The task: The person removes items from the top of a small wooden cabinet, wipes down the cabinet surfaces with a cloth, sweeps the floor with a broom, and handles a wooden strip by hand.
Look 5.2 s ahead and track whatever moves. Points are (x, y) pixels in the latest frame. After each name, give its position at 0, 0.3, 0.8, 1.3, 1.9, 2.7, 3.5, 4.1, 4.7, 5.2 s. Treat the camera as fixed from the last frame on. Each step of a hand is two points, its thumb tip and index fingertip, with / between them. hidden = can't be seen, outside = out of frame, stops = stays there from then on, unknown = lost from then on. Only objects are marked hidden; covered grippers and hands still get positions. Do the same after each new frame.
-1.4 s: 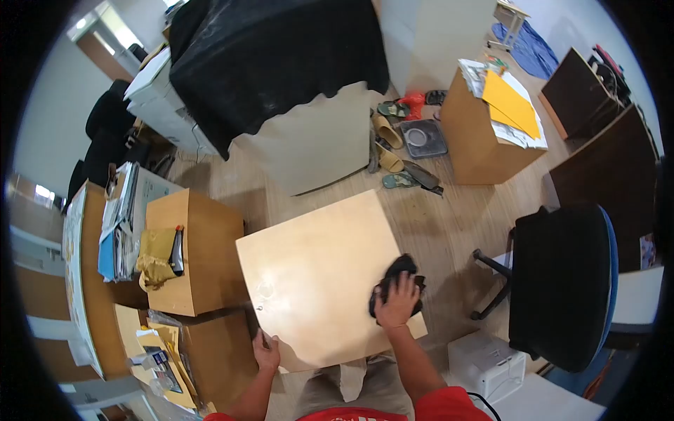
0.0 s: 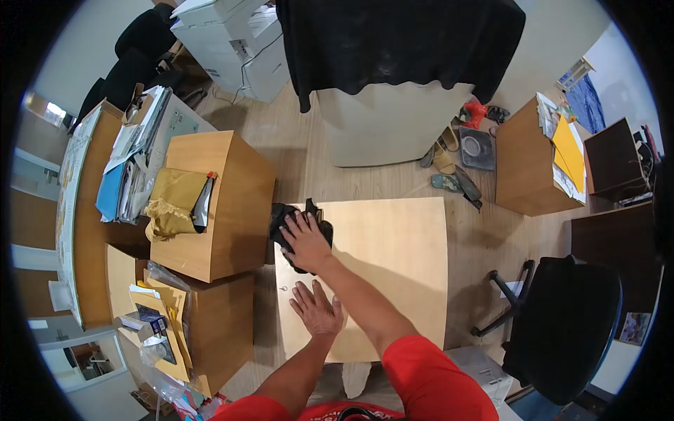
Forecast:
small light wooden cabinet: (361, 279) (361, 279) (361, 279) (361, 279) (361, 279) (361, 279) (348, 268) (358, 272) (364, 280) (368, 275)
black cleaning cloth: (300, 232) (423, 209) (346, 209) (408, 231) (387, 198) (344, 247) (295, 311) (410, 215) (420, 302) (463, 258)
left hand: (338, 295)/(313, 281) (338, 296)/(312, 283) (334, 295)/(310, 281) (333, 296)/(311, 281) (334, 295)/(311, 281) (329, 298)/(307, 283) (288, 320)/(275, 313) (286, 309)/(261, 301) (292, 264)/(275, 250) (293, 261)/(276, 248)
right hand: (287, 250)/(286, 226) (410, 203)/(427, 194) (336, 222)/(351, 206) (388, 231)/(410, 225) (373, 193)/(385, 190) (339, 270)/(349, 253) (305, 332)/(289, 320) (394, 202)/(416, 202) (403, 317)/(426, 303) (450, 254)/(469, 245)

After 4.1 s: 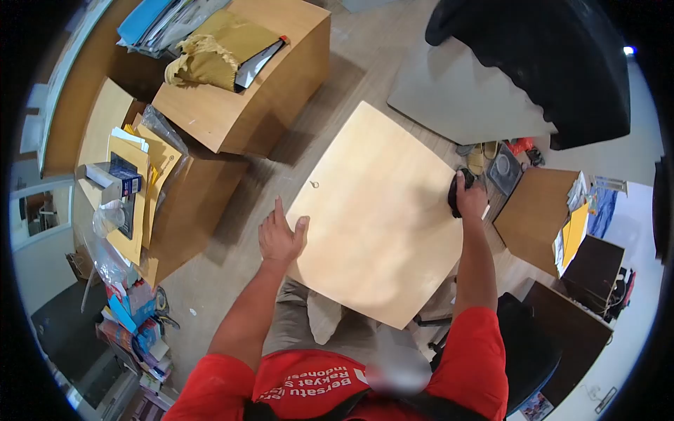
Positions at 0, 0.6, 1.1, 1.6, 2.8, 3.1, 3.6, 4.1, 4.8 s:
small light wooden cabinet: (377, 213) (378, 224) (384, 221) (388, 219) (369, 218) (358, 221) (366, 219) stops
black cleaning cloth: (461, 192) (430, 272) (476, 253) (333, 272) (457, 252) (435, 278) (457, 224) (428, 287) (411, 247)
left hand: (306, 219)/(276, 199) (340, 175)/(322, 150) (341, 172)/(324, 149) (312, 137)/(310, 131) (328, 214)/(293, 200) (361, 210)/(343, 180) (443, 224)/(444, 197) (443, 216)/(442, 189) (441, 216)/(443, 189)
right hand: (458, 172)/(470, 184) (410, 278)/(433, 276) (469, 244)/(484, 246) (325, 297)/(324, 284) (464, 243)/(462, 250) (436, 279)/(436, 278) (466, 226)/(453, 214) (425, 297)/(423, 281) (416, 239)/(402, 243)

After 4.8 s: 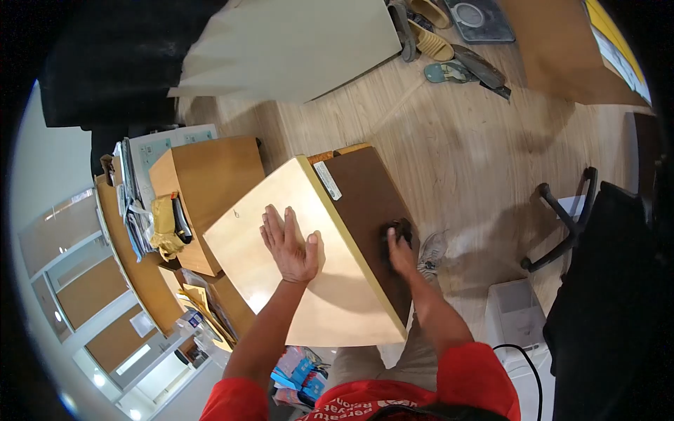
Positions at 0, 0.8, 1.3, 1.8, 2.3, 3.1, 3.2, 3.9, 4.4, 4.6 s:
small light wooden cabinet: (316, 250) (316, 250) (316, 250) (296, 265) (294, 270) (317, 235) (318, 237) (333, 257) (335, 262) (338, 263)
black cleaning cloth: (399, 236) (411, 233) (407, 275) (313, 164) (398, 317) (317, 322) (358, 299) (356, 282) (346, 322) (285, 271)
left hand: (313, 236)/(287, 210) (311, 233)/(287, 206) (316, 234)/(287, 208) (313, 235)/(284, 210) (291, 255)/(269, 223) (254, 303)/(264, 294) (261, 308)/(273, 300) (297, 332)/(292, 318) (245, 280)/(237, 256) (217, 265)/(231, 243)
right hand: (388, 231)/(395, 233) (405, 222)/(410, 225) (402, 279)/(407, 271) (305, 174)/(315, 169) (389, 337)/(388, 325) (314, 338)/(302, 320) (326, 302)/(344, 285) (329, 292)/(337, 272) (329, 319)/(336, 308) (269, 278)/(286, 268)

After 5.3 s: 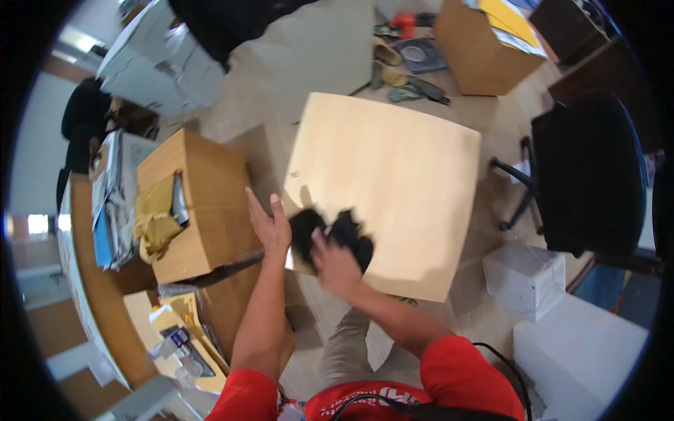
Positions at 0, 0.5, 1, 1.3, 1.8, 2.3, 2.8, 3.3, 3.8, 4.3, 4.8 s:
small light wooden cabinet: (381, 192) (376, 198) (363, 203) (370, 207) (370, 207) (370, 207) (370, 207) (354, 201) (352, 202) (352, 202) (350, 209)
black cleaning cloth: (331, 239) (463, 208) (450, 267) (444, 228) (447, 167) (444, 170) (434, 295) (433, 295) (495, 293) (424, 320) (419, 304)
left hand: (272, 197)/(248, 189) (308, 202)/(283, 189) (304, 218)/(278, 203) (427, 191)/(414, 161) (435, 185)/(417, 155) (431, 184)/(417, 154) (429, 181)/(416, 152) (377, 202)/(355, 170) (309, 236)/(281, 215) (298, 240)/(268, 226) (294, 248)/(264, 234)
right hand: (323, 267)/(318, 248) (462, 199)/(463, 205) (452, 266)/(453, 255) (456, 234)/(438, 239) (455, 154)/(442, 153) (451, 167)/(446, 160) (438, 288)/(420, 295) (449, 283)/(433, 286) (524, 320)/(515, 304) (447, 314)/(433, 325) (427, 298)/(419, 301)

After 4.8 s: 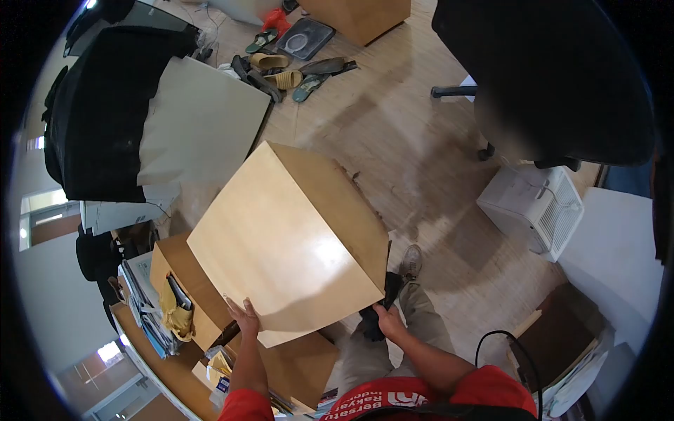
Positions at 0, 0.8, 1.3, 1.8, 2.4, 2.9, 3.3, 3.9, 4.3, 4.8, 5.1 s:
black cleaning cloth: (379, 305) (297, 357) (281, 302) (293, 281) stops
red broom with gray handle: hidden hidden outside outside outside outside outside outside outside (338, 415) (410, 404)
left hand: (247, 301)/(227, 298) (281, 340)/(257, 329) (339, 413)/(340, 412) (413, 412)/(418, 406) outside outside outside outside outside outside outside
right hand: (374, 303)/(376, 304) (278, 380)/(273, 373) (230, 331)/(243, 304) (340, 379)/(323, 372) (354, 396)/(363, 387) (318, 402)/(327, 394) (307, 420)/(316, 409) outside outside (447, 412)/(449, 406) outside

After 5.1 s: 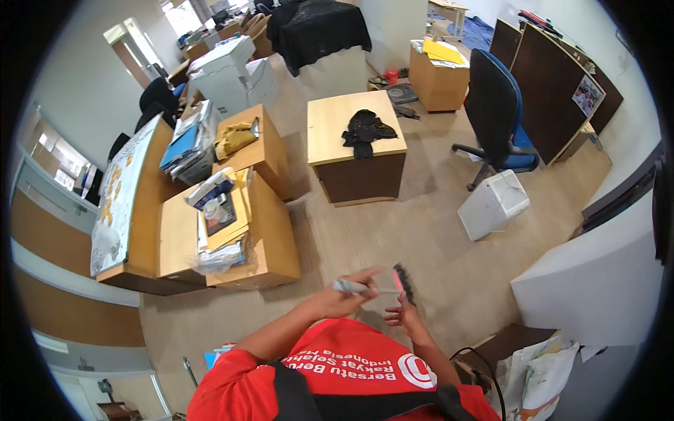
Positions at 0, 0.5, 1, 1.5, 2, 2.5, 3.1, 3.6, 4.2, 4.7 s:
small light wooden cabinet: (356, 143) (356, 143) (356, 143) (348, 143) (348, 146) (348, 146) (348, 146) hidden hidden (342, 141)
red broom with gray handle: (377, 289) (439, 248) (446, 196) (421, 179) (436, 198) (436, 207) (440, 213) (427, 201) (424, 203) (420, 195)
left hand: (373, 297)/(382, 271) (435, 228)/(462, 210) (396, 134)/(379, 126) (394, 138)/(370, 128) stops
right hand: (403, 295)/(391, 303) (441, 214)/(436, 217) (457, 155)/(454, 161) (438, 133)/(434, 139) (449, 160)/(447, 162) (451, 169)/(449, 174) (454, 168)/(455, 176) (441, 163)/(441, 169) (445, 164)/(445, 168) (444, 160)/(444, 164)

